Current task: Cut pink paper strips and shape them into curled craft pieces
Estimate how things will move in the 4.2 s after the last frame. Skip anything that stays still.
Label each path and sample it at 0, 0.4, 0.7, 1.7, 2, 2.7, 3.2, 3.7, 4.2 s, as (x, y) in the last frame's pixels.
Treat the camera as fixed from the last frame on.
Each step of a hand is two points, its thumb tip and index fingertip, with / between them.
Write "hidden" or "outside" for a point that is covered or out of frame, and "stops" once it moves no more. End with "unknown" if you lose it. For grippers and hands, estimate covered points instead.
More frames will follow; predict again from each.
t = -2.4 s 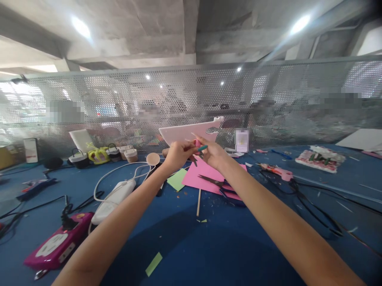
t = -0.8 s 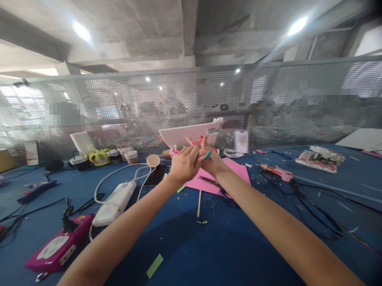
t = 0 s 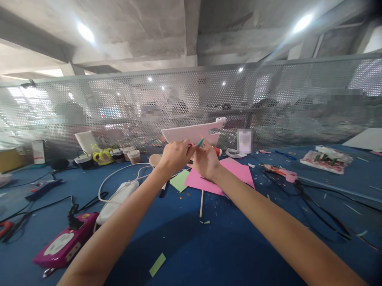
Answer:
pink paper strip: (195, 150) (192, 155) hidden hidden hidden hidden hidden hidden (181, 152)
left hand: (197, 145)/(188, 151) (195, 155)/(186, 158) (200, 163)/(191, 165) (216, 182)/(210, 181) (214, 173)/(210, 171) (213, 172)/(208, 171) (212, 169)/(202, 170) (208, 167)/(202, 169) (185, 147)/(178, 160)
right hand: (199, 137)/(193, 147) (198, 138)/(192, 154) (194, 144)/(198, 164) (192, 164)/(205, 183) unknown

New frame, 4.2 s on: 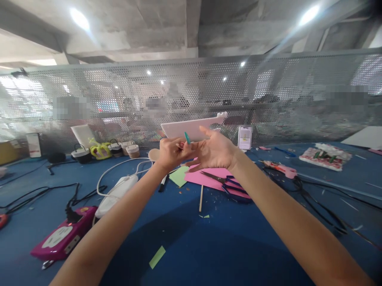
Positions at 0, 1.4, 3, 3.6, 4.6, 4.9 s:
pink paper strip: (181, 146) hidden hidden hidden hidden (189, 147)
thin wooden stick: (201, 198) (201, 198) (206, 200) hidden (223, 201) (223, 201)
left hand: (186, 141)/(178, 154) (183, 120)/(178, 142) (210, 177)/(205, 180) unknown

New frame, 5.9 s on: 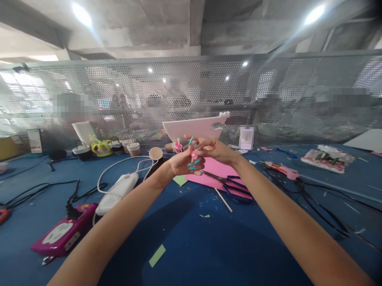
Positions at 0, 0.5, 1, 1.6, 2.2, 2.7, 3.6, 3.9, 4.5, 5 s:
pink paper strip: (195, 153) hidden hidden hidden hidden hidden (193, 145) stops
left hand: (195, 139)/(194, 159) (201, 139)/(194, 156) (203, 162)/(198, 166) (195, 156)/(193, 154) (196, 155)/(194, 153) (196, 158)/(194, 157) (196, 148)/(193, 148) unknown
right hand: (197, 154)/(194, 155) (210, 133)/(192, 152) (196, 140)/(189, 146) (206, 132)/(195, 156) (205, 140)/(191, 151) (206, 147)/(191, 150) (209, 127)/(192, 146) (206, 131)/(195, 144) (201, 135)/(196, 147) (199, 135)/(195, 148)

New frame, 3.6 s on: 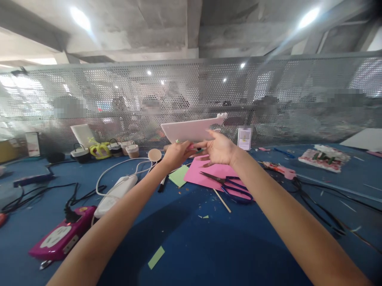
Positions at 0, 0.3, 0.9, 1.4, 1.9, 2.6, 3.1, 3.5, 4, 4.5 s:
pink paper strip: (192, 146) (193, 145) (193, 148) (191, 146) (194, 147) (193, 143) (199, 144) (200, 140) (201, 145) (206, 147)
right hand: (207, 128)/(190, 148) (205, 132)/(193, 146) (200, 136)/(195, 149) (198, 136)/(193, 149) (193, 146)/(194, 151) (199, 139)/(201, 144) (200, 138)/(205, 144) (203, 133)/(207, 140) (199, 140)/(206, 145) (202, 140)/(208, 144)

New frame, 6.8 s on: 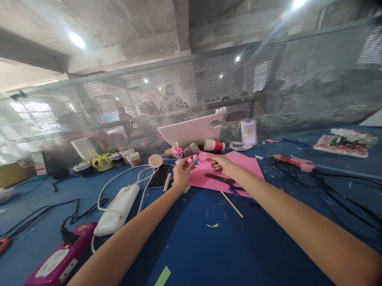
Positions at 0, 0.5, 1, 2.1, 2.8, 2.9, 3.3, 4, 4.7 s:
left hand: (195, 163)/(193, 157) (195, 162)/(191, 156) (197, 162)/(195, 160) (191, 160)/(194, 158) (194, 165)/(191, 159) (191, 161)/(190, 159) (189, 160)/(189, 159) (200, 172)/(199, 161) (198, 166)/(199, 160)
right hand: (204, 154)/(207, 160) (206, 153)/(206, 158) (201, 160)/(202, 165) (199, 167)/(198, 167) (201, 161)/(202, 166) (201, 160)/(202, 164) (201, 161)/(202, 165) stops

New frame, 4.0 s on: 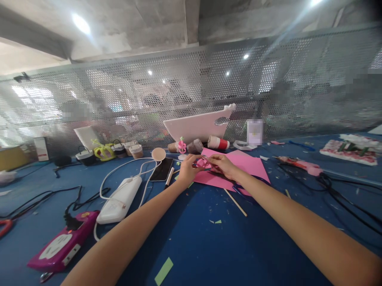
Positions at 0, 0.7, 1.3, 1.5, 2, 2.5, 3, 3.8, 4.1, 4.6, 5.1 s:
pink paper strip: (202, 162) (203, 160) (200, 160) (201, 161) (200, 159) (200, 157) (197, 154) (197, 154) (198, 156) stops
left hand: (204, 168)/(204, 157) (202, 162)/(203, 156) (194, 154)/(195, 153) (198, 158)/(195, 151) (202, 161)/(199, 155) (195, 157)/(194, 156) (188, 152)/(189, 158) (187, 155)/(188, 156) (190, 156)/(189, 156) (192, 157)/(193, 159) (194, 159)/(196, 159)

